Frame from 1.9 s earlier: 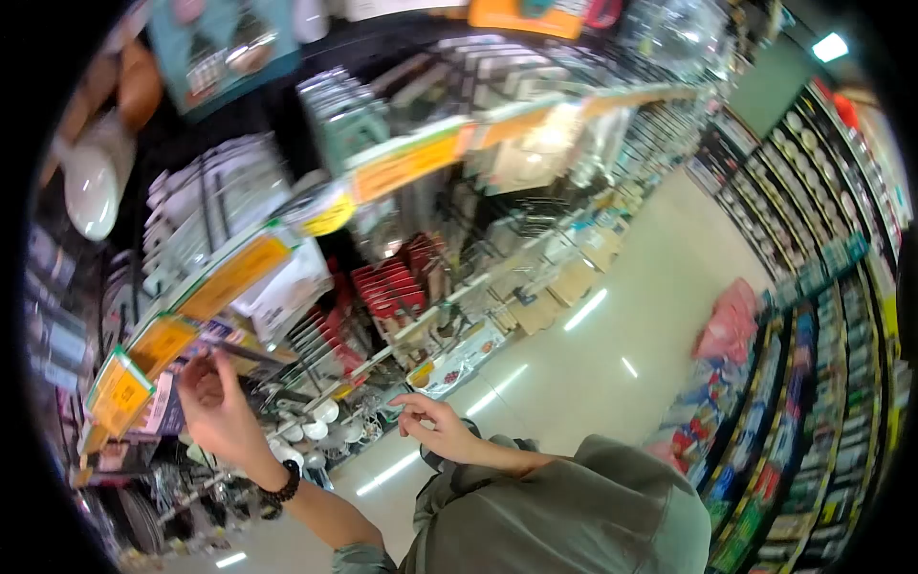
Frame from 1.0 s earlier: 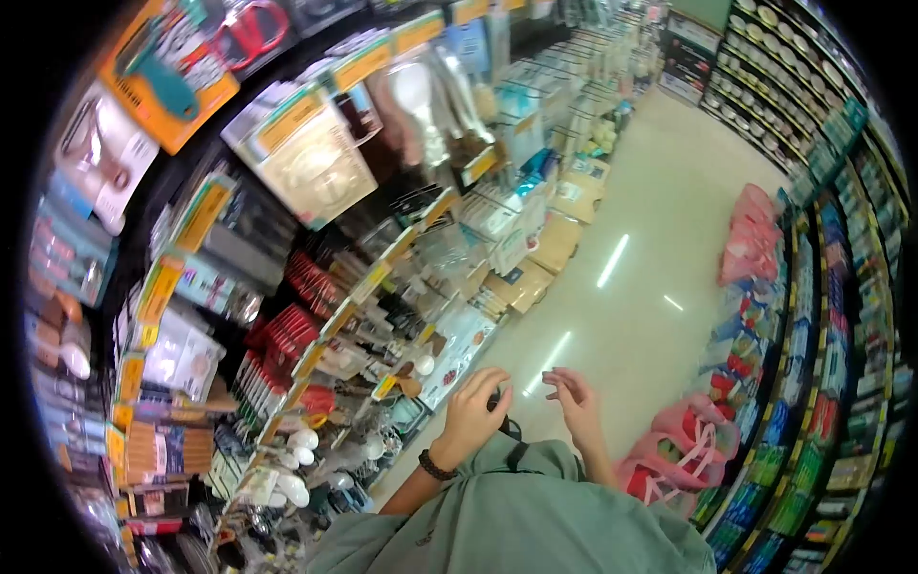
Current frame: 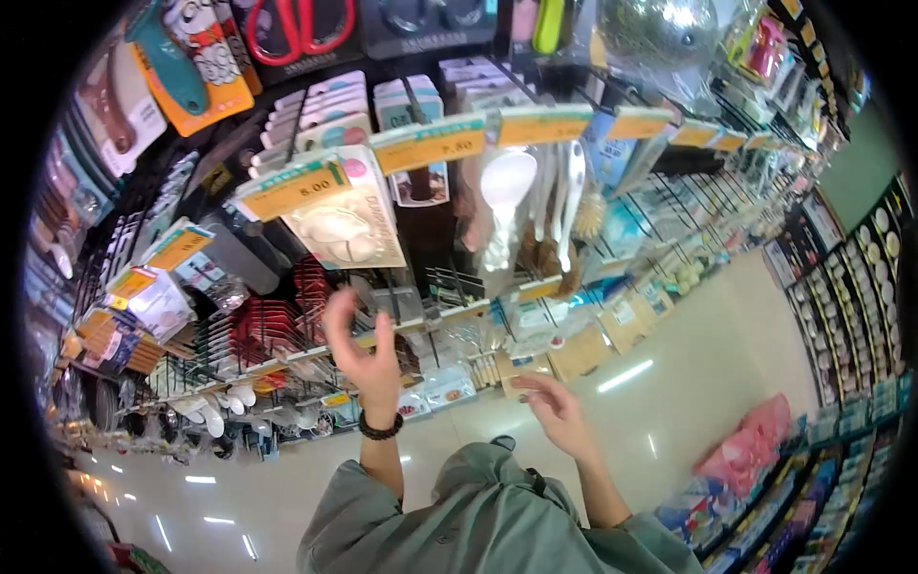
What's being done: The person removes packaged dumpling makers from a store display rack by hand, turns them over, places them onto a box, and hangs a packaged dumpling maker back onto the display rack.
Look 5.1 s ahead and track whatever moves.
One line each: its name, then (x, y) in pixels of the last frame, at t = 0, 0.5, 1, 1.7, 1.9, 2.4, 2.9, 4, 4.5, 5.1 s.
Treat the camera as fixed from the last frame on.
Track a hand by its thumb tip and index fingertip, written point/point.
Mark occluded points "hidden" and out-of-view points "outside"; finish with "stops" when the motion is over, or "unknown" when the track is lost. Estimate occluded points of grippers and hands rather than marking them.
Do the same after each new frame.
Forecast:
cream dumpling maker in blister pack: (344, 215) (343, 226) (322, 262) (614, 320) (700, 307) (782, 351) (811, 328) (844, 346) (847, 328) (846, 302)
left hand: (380, 315)/(350, 295) (354, 277)/(313, 256) (355, 334)/(303, 316) (622, 380)/(600, 351) (690, 360)/(689, 324) (767, 373)/(777, 346) (801, 341)/(804, 322) (840, 347)/(844, 339) (844, 328)/(846, 321) (843, 304)/(844, 297)
right hand: (531, 400)/(525, 374) (383, 289)/(386, 249) (390, 308)/(377, 303) (663, 364)/(653, 355) (724, 352)/(718, 346) (780, 377)/(774, 382) (810, 344)/(806, 345) (840, 353)/(837, 352) (842, 335)/(839, 335) (843, 309)/(840, 309)

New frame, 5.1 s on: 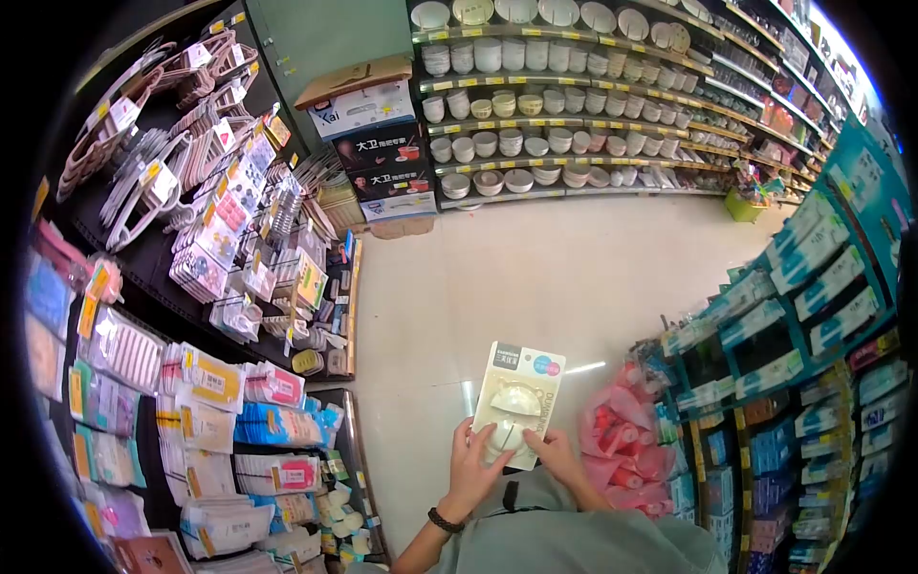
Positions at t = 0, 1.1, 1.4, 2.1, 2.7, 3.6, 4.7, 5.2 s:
cream dumpling maker in blister pack: (516, 405) (390, 179) (369, 143) (370, 104) (382, 72) (386, 61) hidden hidden
left hand: (510, 452)/(492, 426) (389, 197)/(378, 182) (365, 155)/(358, 145) (369, 117)/(363, 104) (380, 82)/(375, 74) (384, 70)/(385, 64) (410, 128)/(417, 133) (480, 205)/(486, 209)
right hand: (526, 432)/(519, 433) (398, 188)/(399, 199) (376, 152)/(379, 162) (378, 109)/(376, 115) (387, 78)/(386, 81) (397, 77)/(394, 83) (424, 153)/(440, 154) (482, 224)/(494, 220)

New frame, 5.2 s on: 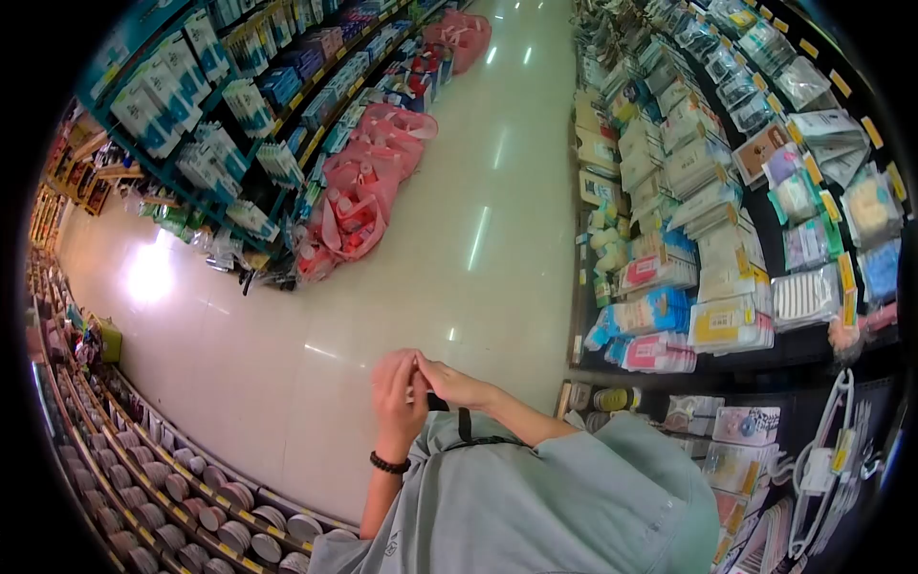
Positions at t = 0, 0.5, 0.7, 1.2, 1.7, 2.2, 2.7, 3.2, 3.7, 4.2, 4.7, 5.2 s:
left hand: (411, 369)/(407, 353) (456, 201)/(458, 199) (473, 156)/(481, 156) (501, 105)/(504, 101) (508, 52)/(509, 51) (519, 34)/(520, 33) (532, 4)/(532, 4) (550, 7)/(552, 8) outside (577, 0)/(577, 1) outside outside
right hand: (419, 349)/(394, 366) (449, 227)/(443, 236) (474, 149)/(465, 163) (513, 98)/(509, 100) (527, 51)/(521, 54) (523, 29)/(518, 30) (541, 5)/(537, 6) (561, 8)/(558, 9) outside (602, 0)/(600, 1) outside outside/(654, 4)

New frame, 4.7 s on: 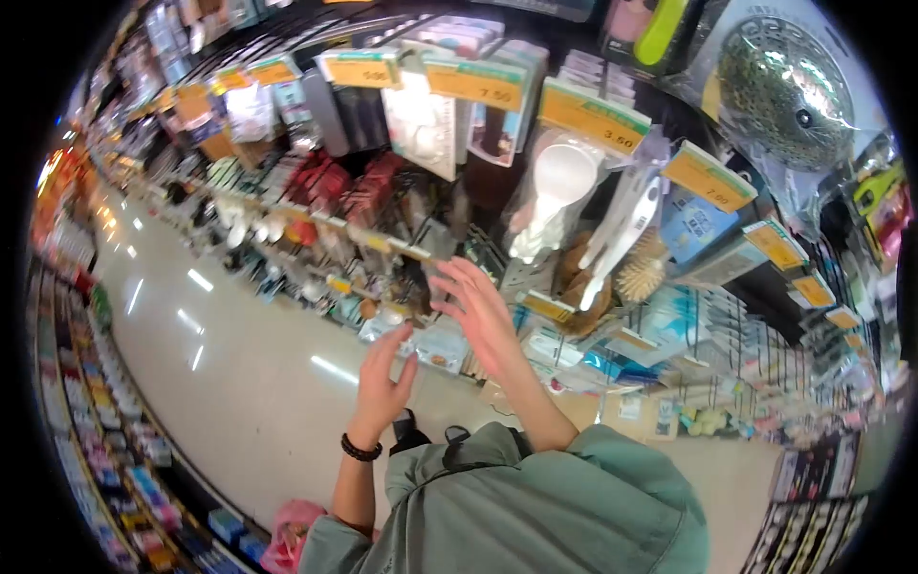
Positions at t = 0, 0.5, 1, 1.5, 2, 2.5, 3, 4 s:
white dumpling maker in blister pack: (422, 122) (422, 122) (399, 125) (317, 219) (356, 455) (529, 526) outside outside
left hand: (414, 358)/(408, 331) (400, 164)/(372, 120) (369, 182)/(345, 134) (298, 291)/(257, 232) (333, 473)/(328, 424) (485, 535)/(517, 515) outside outside
right hand: (466, 282)/(454, 260) (431, 172)/(458, 158) (386, 204)/(392, 198) (318, 325)/(322, 308) (358, 475)/(371, 452) (513, 538)/(520, 520) outside outside

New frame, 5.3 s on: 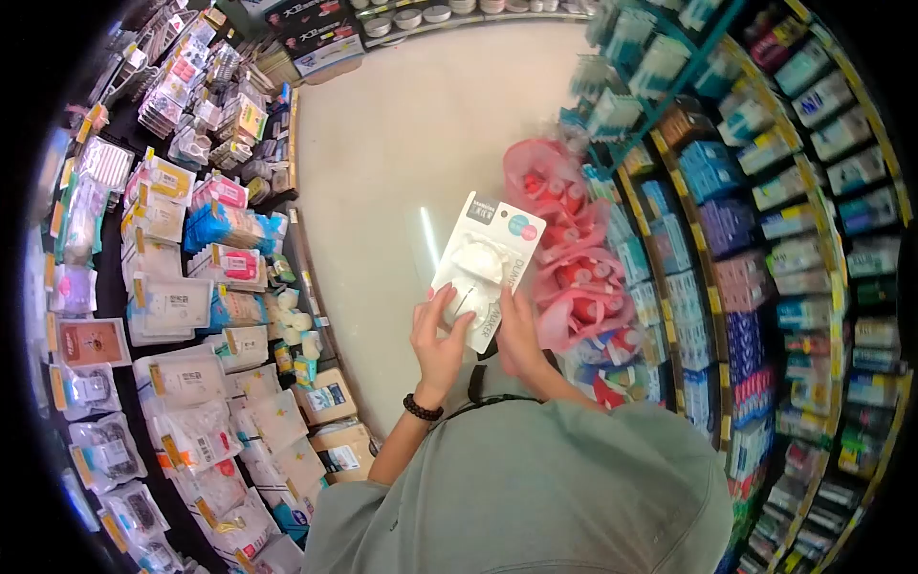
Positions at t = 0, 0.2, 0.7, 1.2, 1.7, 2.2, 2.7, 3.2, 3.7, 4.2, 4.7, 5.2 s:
white dumpling maker in blister pack: (485, 270) (456, 184) (452, 70) outside outside outside outside outside outside stops
left hand: (470, 315)/(450, 287) (444, 227)/(424, 201) (440, 92)/(425, 77) (431, 8)/outside outside outside outside outside outside stops
right hand: (505, 289)/(490, 275) (478, 196)/(463, 191) (472, 79)/(457, 80) (458, 3)/(451, 5) outside outside outside outside outside outside outside outside

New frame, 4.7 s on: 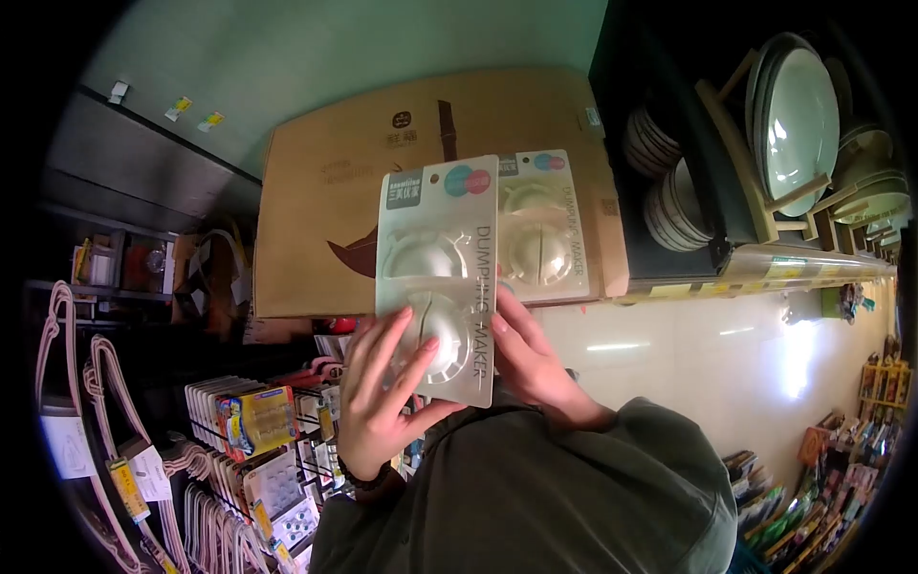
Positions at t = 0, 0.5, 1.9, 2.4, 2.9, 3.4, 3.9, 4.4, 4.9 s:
white dumpling maker in blister pack: (438, 280) (406, 273) (384, 281) (370, 300) (366, 291) (366, 301) (407, 256) (414, 229) (449, 233)
left hand: (455, 400)/(434, 338) (454, 390)/(417, 347) (355, 338)/(340, 329) (326, 328)/(291, 303) (342, 333)/(299, 300) (341, 340)/(302, 314) (392, 350)/(385, 312) (408, 294)/(399, 265) (434, 295)/(430, 270)
right hand: (485, 320)/(464, 278) (454, 368)/(439, 296) (454, 277)/(456, 215) (451, 250)/(430, 227) (445, 249)/(419, 220) (446, 258)/(419, 235) (455, 283)/(472, 229) (444, 274)/(463, 227) (496, 380)/(495, 358)

